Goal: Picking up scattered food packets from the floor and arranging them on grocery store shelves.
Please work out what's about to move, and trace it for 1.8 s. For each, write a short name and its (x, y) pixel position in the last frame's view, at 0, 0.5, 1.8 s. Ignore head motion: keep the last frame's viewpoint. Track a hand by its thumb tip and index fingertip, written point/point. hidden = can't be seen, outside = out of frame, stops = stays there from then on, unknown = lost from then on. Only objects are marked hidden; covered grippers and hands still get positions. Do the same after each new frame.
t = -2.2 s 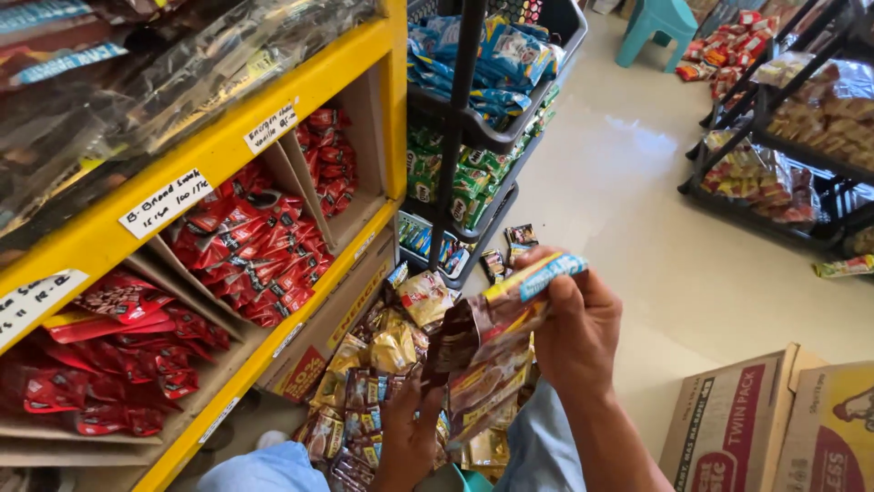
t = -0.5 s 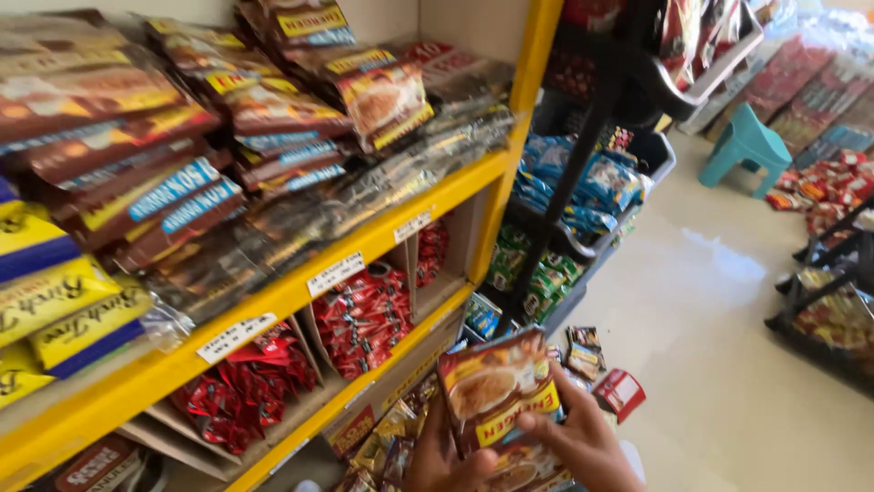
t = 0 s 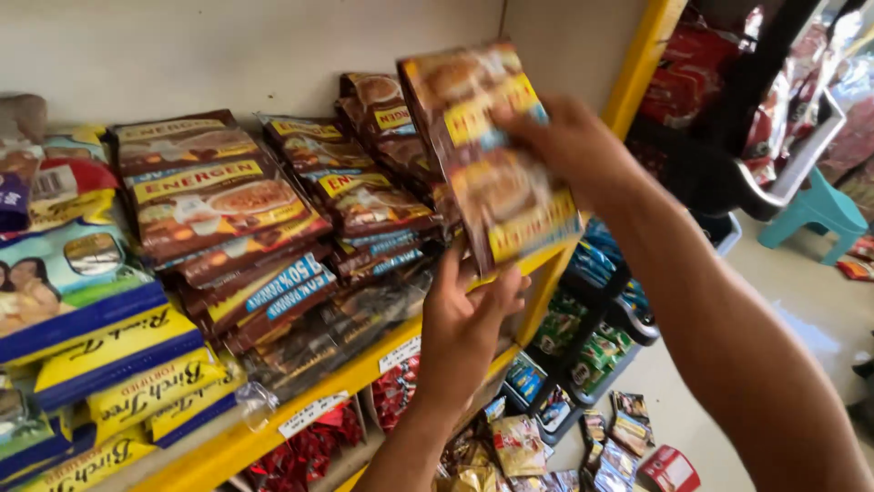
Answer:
brown Energen cereal sachet strip: (489, 153) (424, 99) (398, 148)
left hand: (517, 284)/(500, 240) (475, 235)/(487, 226) (451, 251)/(454, 222)
right hand: (499, 115)/(491, 119) (405, 71)/(428, 94) (348, 103)/(359, 99)

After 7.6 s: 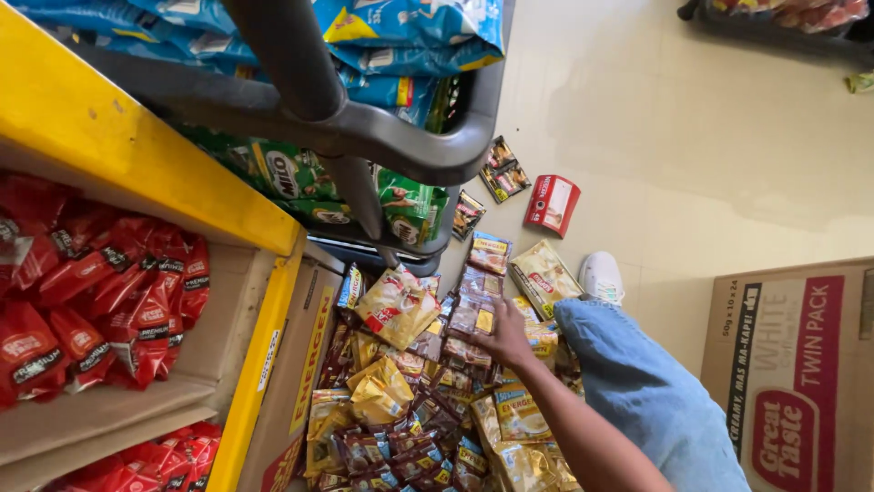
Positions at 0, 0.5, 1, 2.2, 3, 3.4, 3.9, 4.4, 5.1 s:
dark brown twin sachet pack: (474, 312) (474, 312) (466, 381) outside outside hidden hidden hidden hidden
right hand: (479, 332)/(494, 296) (472, 364)/(475, 321) (494, 428)/(491, 417) outside outside unknown

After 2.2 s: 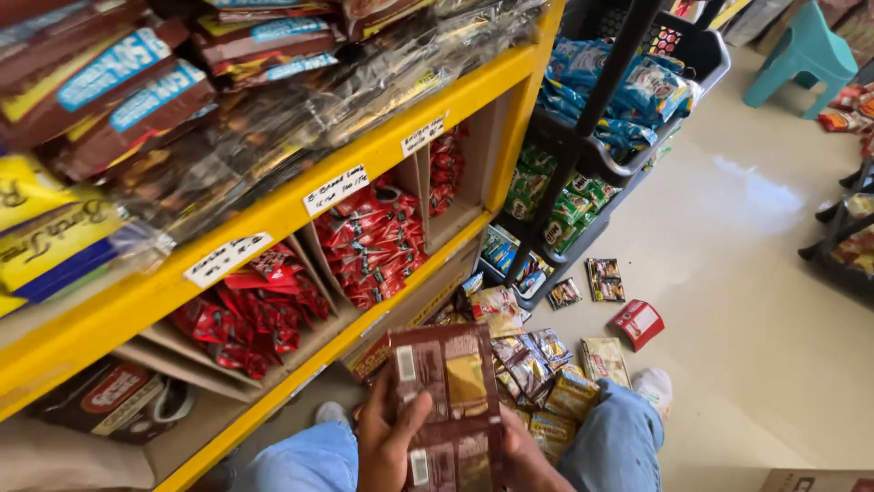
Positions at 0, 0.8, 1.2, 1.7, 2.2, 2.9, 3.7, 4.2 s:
dark brown twin sachet pack: (445, 407) (418, 357) (526, 135) outside outside hidden hidden hidden
left hand: (430, 403)/(413, 354) (389, 342)/(389, 315) (497, 80)/(475, 45) outside outside (453, 313)/(452, 310) (456, 473)/(446, 465) (462, 467)/(452, 459)
right hand: (508, 442)/(460, 405) (466, 407)/(454, 347) (590, 180)/(596, 129) outside outside (562, 236)/(555, 235) (538, 400)/(556, 385) (519, 411)/(534, 408)

